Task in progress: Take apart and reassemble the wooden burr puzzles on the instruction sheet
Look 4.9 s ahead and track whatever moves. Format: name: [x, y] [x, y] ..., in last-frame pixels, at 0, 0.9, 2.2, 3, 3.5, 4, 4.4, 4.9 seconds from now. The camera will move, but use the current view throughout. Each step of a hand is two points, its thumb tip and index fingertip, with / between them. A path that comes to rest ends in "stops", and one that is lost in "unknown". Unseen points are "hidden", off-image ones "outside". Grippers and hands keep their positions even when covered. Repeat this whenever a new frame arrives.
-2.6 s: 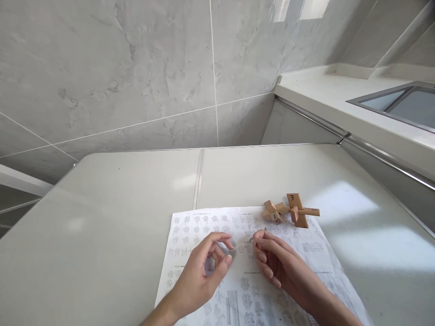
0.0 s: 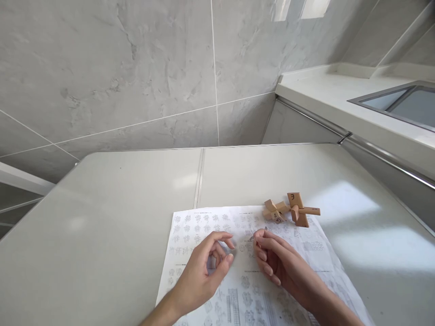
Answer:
flat wooden puzzle piece with oval slot: [295, 213] [295, 213] [294, 211] [293, 208] [293, 207] [302, 206] [256, 226] [228, 270]
flat notched wooden puzzle piece marked 2: [307, 211] [307, 211] [306, 211] [305, 209] [305, 207] [315, 209] [273, 234] [243, 290]
flat notched wooden puzzle piece marked 3: [296, 204] [296, 204] [296, 202] [296, 200] [296, 199] [308, 202] [266, 222] [229, 285]
left hand: [231, 253]/[235, 241] [231, 253]/[235, 241] [230, 255]/[234, 240] [231, 254]/[234, 242] [231, 254]/[234, 242] [231, 254]/[234, 241] [231, 255]/[234, 240] outside/[242, 247]
right hand: [255, 233]/[257, 244] [255, 233]/[257, 244] [293, 212]/[296, 235] [295, 211]/[300, 227] [296, 209]/[301, 222] [296, 210]/[294, 216] [261, 247]/[265, 266] [236, 303]/[243, 318]

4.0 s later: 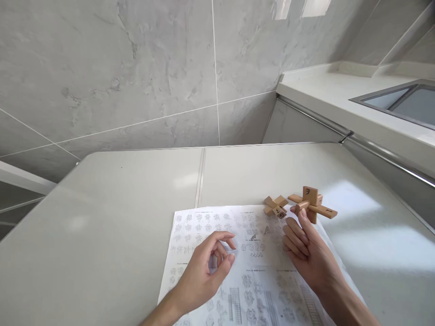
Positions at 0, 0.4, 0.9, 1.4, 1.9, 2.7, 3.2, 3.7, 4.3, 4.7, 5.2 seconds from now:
flat wooden puzzle piece with oval slot: [304, 205] [258, 225] [231, 266] [219, 269] [230, 260] [218, 250] [222, 273] [231, 253] [225, 242] stops
flat notched wooden puzzle piece marked 2: [317, 207] [275, 233] [245, 287] [237, 282] [231, 267] [223, 255] [220, 268] [194, 233] [212, 244] [227, 254] [231, 251]
flat notched wooden puzzle piece marked 3: [310, 201] [268, 221] [232, 284] [222, 294] [229, 280] [219, 271] [206, 288] [189, 251] [209, 260] [220, 270] [223, 278]
left hand: [232, 253]/[236, 240] [233, 254]/[235, 239] outside/[243, 246] outside/[238, 253] [249, 321]/[231, 248] outside/[226, 244] outside/[228, 249] [204, 268]/[201, 222] [233, 298]/[213, 231] [244, 320]/[225, 240] outside/[228, 247]
right hand: [298, 209]/[295, 215] [262, 246]/[267, 265] [238, 302]/[245, 316] unknown

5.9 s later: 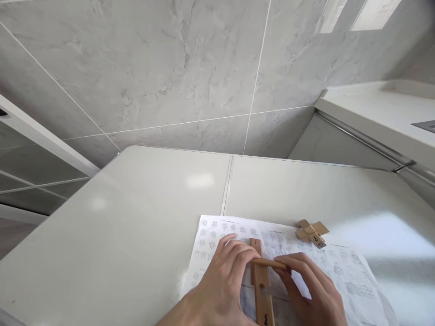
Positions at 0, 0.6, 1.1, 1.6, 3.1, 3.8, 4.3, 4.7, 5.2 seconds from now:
flat wooden puzzle piece with oval slot: [256, 254] hidden hidden hidden [278, 273] [264, 268] [226, 238] [219, 229] [220, 225]
flat notched wooden puzzle piece marked 2: [268, 263] [273, 265] [272, 265] [271, 262] [256, 261] [250, 267] [216, 245] [210, 238] [210, 229]
flat notched wooden puzzle piece marked 3: [263, 295] [261, 306] [261, 312] [262, 309] [237, 243] [242, 276] [224, 257] [213, 244] [200, 231]
left hand: outside/[265, 263] [263, 279]/[281, 270] [263, 283]/[281, 277] [259, 284]/[275, 267] [232, 249]/[239, 242] [271, 321]/[261, 237] [235, 257]/[236, 224] [225, 241]/[222, 211] [262, 275]/[267, 254]
right hand: [281, 267]/[275, 265] [278, 270]/[274, 269] [279, 269]/[271, 266] [276, 270]/[271, 266] [286, 249]/[274, 252] [273, 258]/[266, 252] [271, 262]/[262, 258] [272, 260]/[265, 264] [305, 237]/[301, 256]

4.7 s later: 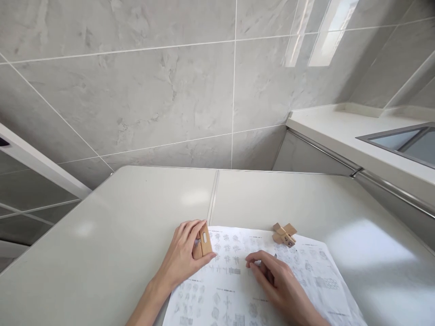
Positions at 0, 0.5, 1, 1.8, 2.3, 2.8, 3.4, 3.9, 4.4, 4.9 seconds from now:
flat notched wooden puzzle piece marked 2: [197, 249] [197, 240] stops
flat notched wooden puzzle piece marked 3: [199, 254] [188, 243] stops
pale notched wooden puzzle block: [284, 235] [284, 235] [285, 229] [265, 251] [245, 282] [250, 289] [247, 281] [245, 278] [248, 272] [247, 258]
pale notched wooden puzzle block: [284, 235] [284, 235] [283, 229] [264, 250] [238, 280] [243, 285] [241, 274] [241, 270] [234, 262] [224, 248]
pale notched wooden puzzle block: [283, 236] [283, 236] [285, 231] [263, 257] [242, 293] [244, 298] [248, 296] [246, 292] [239, 280] [223, 257]
left hand: [211, 251]/[208, 223] [242, 278]/[245, 259] [256, 288]/[249, 293] [257, 282]/[249, 267] outside/[260, 280] outside/[263, 279] [268, 324]/[252, 267] [265, 320]/[251, 265] [258, 299]/[246, 257] [232, 260]/[236, 248]
right hand: [251, 264]/[247, 270] [274, 239]/[274, 257] [283, 230]/[276, 246] [269, 258]/[282, 292] [253, 297]/[242, 312] [237, 301]/[260, 319] [248, 286]/[241, 281] [243, 283]/[239, 279] [244, 279]/[237, 268] [253, 269]/[250, 262]

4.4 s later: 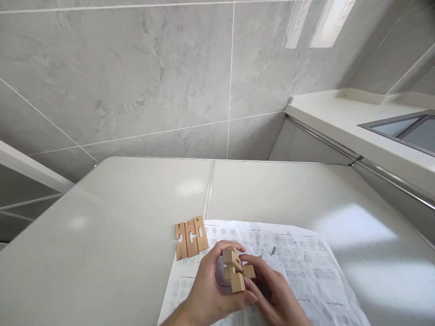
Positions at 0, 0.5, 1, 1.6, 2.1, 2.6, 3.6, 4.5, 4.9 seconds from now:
pale notched wooden puzzle block: [247, 272] [246, 256] [249, 262] [249, 263] [249, 263] [249, 263] [234, 268] [176, 287] [175, 290]
pale notched wooden puzzle block: [232, 260] [221, 245] [229, 251] [235, 264] [239, 271] [253, 244] [241, 263] [184, 280] [184, 281]
pale notched wooden puzzle block: [237, 279] [220, 254] [230, 265] [238, 278] [243, 290] [232, 260] [225, 271] [165, 291] [166, 299]
left hand: [260, 302]/[244, 254] [230, 262]/[234, 245] [246, 281]/[241, 249] [260, 314]/[250, 254] outside/[252, 261] [246, 274]/[233, 246] [248, 282]/[243, 248] [178, 277]/[162, 250] [172, 204]/[172, 206]
right hand: [243, 277]/[235, 264] [252, 265]/[248, 258] [249, 266]/[251, 266] [251, 276]/[244, 262] [251, 283]/[245, 272] [259, 255]/[259, 257] [250, 268]/[242, 270] stops

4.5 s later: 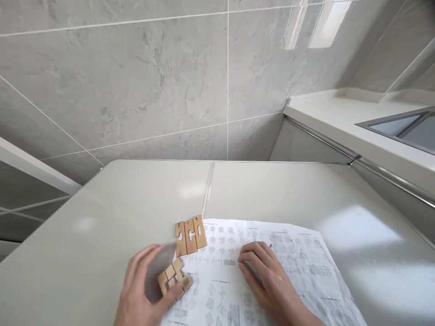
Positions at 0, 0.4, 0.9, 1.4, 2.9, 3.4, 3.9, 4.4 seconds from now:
flat wooden puzzle piece with oval slot: [200, 232] [200, 232] [200, 232] [200, 232] [200, 232] [200, 232] [198, 233] [218, 241]
flat notched wooden puzzle piece marked 2: [190, 235] [190, 235] [190, 235] [190, 235] [190, 235] [190, 235] [189, 235] [210, 234]
flat notched wooden puzzle piece marked 3: [181, 239] [181, 239] [181, 239] [181, 239] [181, 239] [180, 243] [182, 236] [200, 231]
left hand: [177, 272]/[163, 247] [172, 203]/[172, 206] [175, 207]/[176, 210] [175, 209]/[177, 211] [176, 211]/[178, 214] [185, 219]/[187, 215] [198, 258]/[196, 227] [218, 273]/[225, 235]

